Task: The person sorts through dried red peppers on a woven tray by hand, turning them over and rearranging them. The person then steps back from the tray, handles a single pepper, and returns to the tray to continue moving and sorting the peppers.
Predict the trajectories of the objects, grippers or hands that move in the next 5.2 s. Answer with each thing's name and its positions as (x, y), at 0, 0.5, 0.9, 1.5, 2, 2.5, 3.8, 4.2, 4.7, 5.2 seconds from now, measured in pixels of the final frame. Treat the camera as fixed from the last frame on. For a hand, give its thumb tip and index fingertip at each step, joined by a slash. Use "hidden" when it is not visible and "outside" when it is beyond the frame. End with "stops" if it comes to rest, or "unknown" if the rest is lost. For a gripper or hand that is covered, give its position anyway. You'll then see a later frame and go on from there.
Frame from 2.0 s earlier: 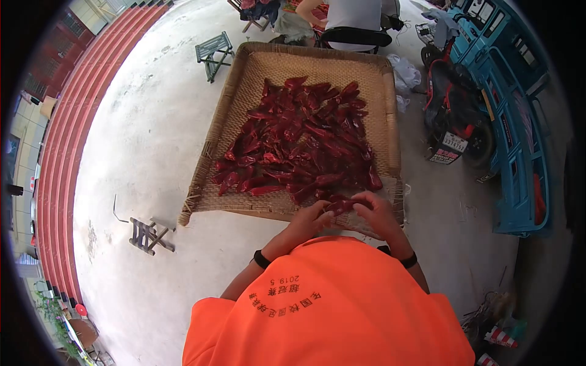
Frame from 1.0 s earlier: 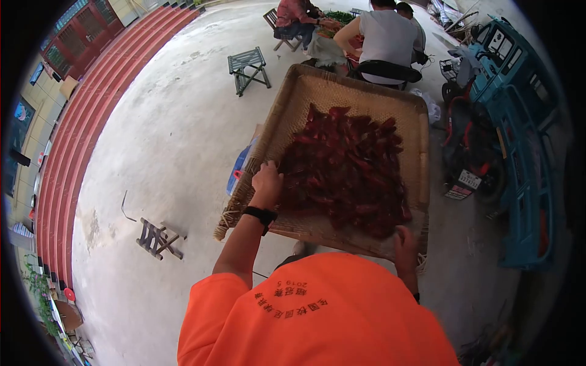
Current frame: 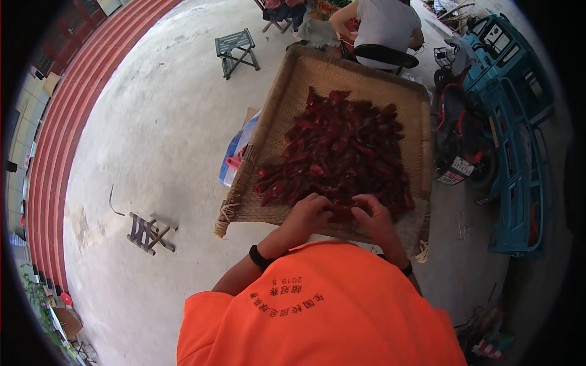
left hand: (328, 214)/(328, 205) (282, 162)/(279, 151) (288, 170)/(290, 166) (341, 216)/(341, 208) (294, 179)/(293, 167) (303, 137)/(300, 133) (328, 221)/(336, 206) (296, 151)/(294, 140) (339, 214)/(343, 203) (349, 225)/(349, 212)
right hand: (354, 210)/(354, 201) (375, 209)/(375, 200) (365, 216)/(364, 208) (348, 218)/(348, 210) (358, 220)/(356, 214) (359, 227)/(358, 221) (355, 208)/(351, 206) (380, 211)/(376, 208) (377, 222)/(375, 217) (373, 220)/(374, 213)

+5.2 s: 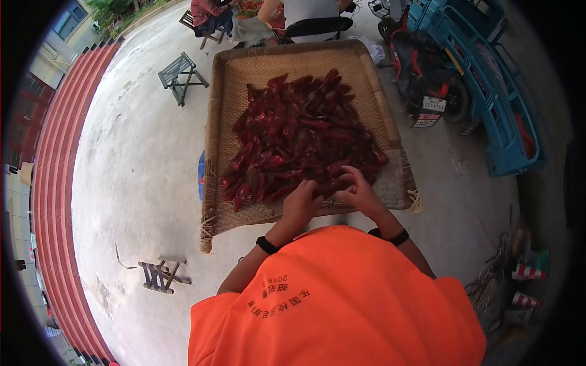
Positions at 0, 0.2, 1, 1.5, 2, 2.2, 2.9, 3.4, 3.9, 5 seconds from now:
dried red pepper: (330, 188) (326, 197) (301, 194) (301, 194) hidden hidden hidden hidden hidden hidden
left hand: (322, 200)/(317, 188) (325, 207)/(321, 191) (287, 199)/(284, 188) (277, 199)/(275, 194) (299, 218)/(296, 196) (286, 216)/(280, 198) (275, 203)/(269, 187) (257, 191)/(251, 184) (304, 209)/(297, 195) (260, 191)/(260, 178)
right hand: (341, 187)/(340, 181) (335, 192)/(333, 188) (341, 182)/(338, 179) (333, 187)/(331, 183) (314, 199)/(311, 197) (316, 193)/(312, 190) (324, 193)/(320, 191) (325, 193)/(321, 191) (316, 204)/(310, 199) (321, 194)/(316, 188)

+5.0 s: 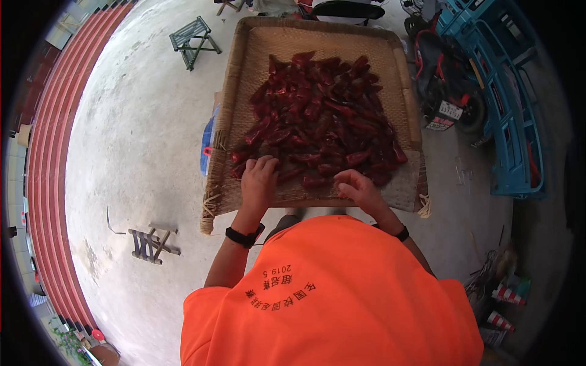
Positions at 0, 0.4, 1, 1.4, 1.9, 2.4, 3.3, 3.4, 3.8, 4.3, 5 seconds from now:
left hand: (275, 173)/(277, 159) (279, 173)/(282, 160) (273, 151)/(266, 142) (299, 179)/(299, 160) (292, 183)/(287, 175) (246, 167)/(242, 157) (298, 195)/(298, 188) (304, 194)/(307, 187) (310, 193)/(308, 173) (259, 178)/(253, 171) (279, 179)/(277, 171)
right hand: (340, 186)/(335, 179) (345, 186)/(341, 179) (341, 189)/(337, 183) (331, 187)/(327, 177) (322, 197)/(316, 188) (335, 196)/(330, 190) (326, 195)/(322, 178) (325, 197)/(320, 181) (331, 189)/(328, 179) (332, 188)/(327, 178) (357, 171)/(357, 162)

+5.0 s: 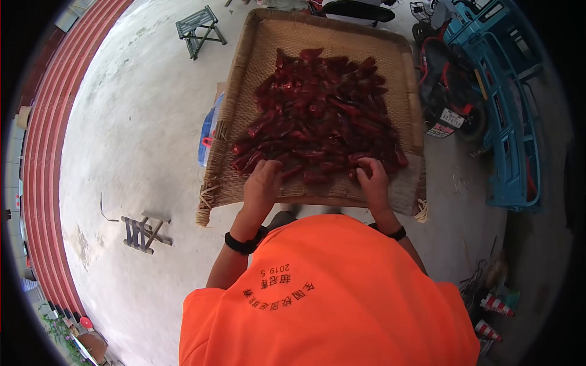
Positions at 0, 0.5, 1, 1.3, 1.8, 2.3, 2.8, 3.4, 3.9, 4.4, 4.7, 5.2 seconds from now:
dried red pepper: hidden hidden hidden hidden hidden hidden (375, 180) (343, 198) (385, 181) hidden hidden hidden
dried red pepper: hidden hidden hidden hidden hidden hidden hidden hidden hidden (407, 157) (407, 157) (398, 202)
left hand: (280, 174)/(279, 166) (306, 182)/(306, 172) (301, 187)/(300, 175) (307, 188)/(309, 176) (330, 185)/(330, 171) (325, 194)/(329, 183) (315, 202)/(320, 194) (332, 202)/(336, 192) (350, 207)/(359, 194) (363, 216)/(367, 206) (374, 217)/(377, 206) (389, 203)/(387, 194)
right hand: (358, 171)/(359, 162) (338, 172)/(336, 159) (366, 163)/(364, 150) (363, 160)/(362, 149) (345, 184)/(342, 176) (375, 160)/(376, 149) (378, 185)/(381, 177) (350, 205)/(350, 199) (395, 190)/(397, 184) (398, 177)/(401, 167) (396, 178)/(399, 173) (406, 204)/(404, 200)

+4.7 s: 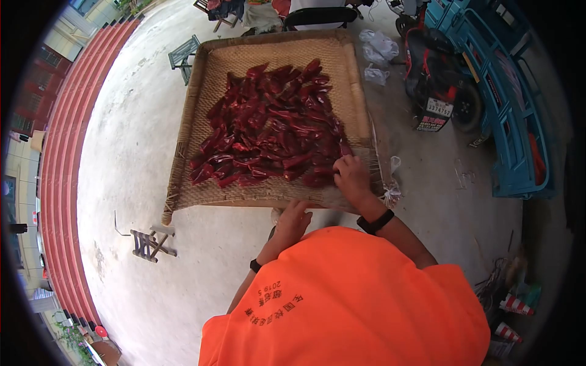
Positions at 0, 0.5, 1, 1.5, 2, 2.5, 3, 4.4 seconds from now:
dried red pepper: (345, 150) (327, 198) (325, 172) hidden hidden hidden hidden hidden
dried red pepper: hidden hidden hidden (342, 150) (348, 151) (354, 155) (334, 156) hidden
left hand: (309, 216)/(311, 205) (320, 201)/(317, 192) (306, 193)/(308, 184) (304, 201)/(306, 195) (314, 181)/(316, 174) (330, 150)/(329, 134) (326, 158)/(326, 150) (255, 120)/(250, 112)
right hand: (336, 174)/(337, 168) (338, 200)/(336, 196) (341, 172)/(343, 169) (340, 157)/(352, 144) (346, 154)/(356, 151) (353, 159)/(356, 151) (341, 162)/(341, 154) (362, 165)/(363, 157)

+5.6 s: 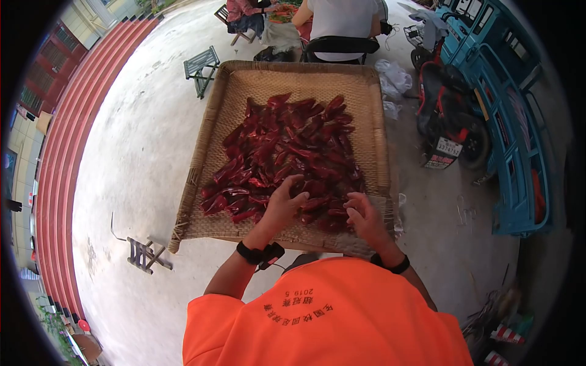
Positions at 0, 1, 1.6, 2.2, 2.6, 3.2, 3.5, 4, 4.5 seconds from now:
dried red pepper: hidden hidden (308, 129) (349, 206) (319, 222) (301, 226) (302, 229) hidden hidden
left hand: (308, 194)/(303, 178) (293, 150)/(296, 144) (305, 145)/(308, 141) (345, 211)/(346, 202) (317, 228)/(316, 212) (291, 229)/(295, 223) (289, 233)/(290, 224) (293, 240)/(293, 232) (277, 232)/(280, 223)
right hand: (349, 211)/(349, 196) (364, 224)/(364, 212) (364, 227)/(361, 220) (349, 213)/(349, 208) (330, 214)/(329, 213) (314, 231)/(311, 221) (320, 232)/(318, 221) (325, 182)/(328, 175) (322, 140)/(326, 127)

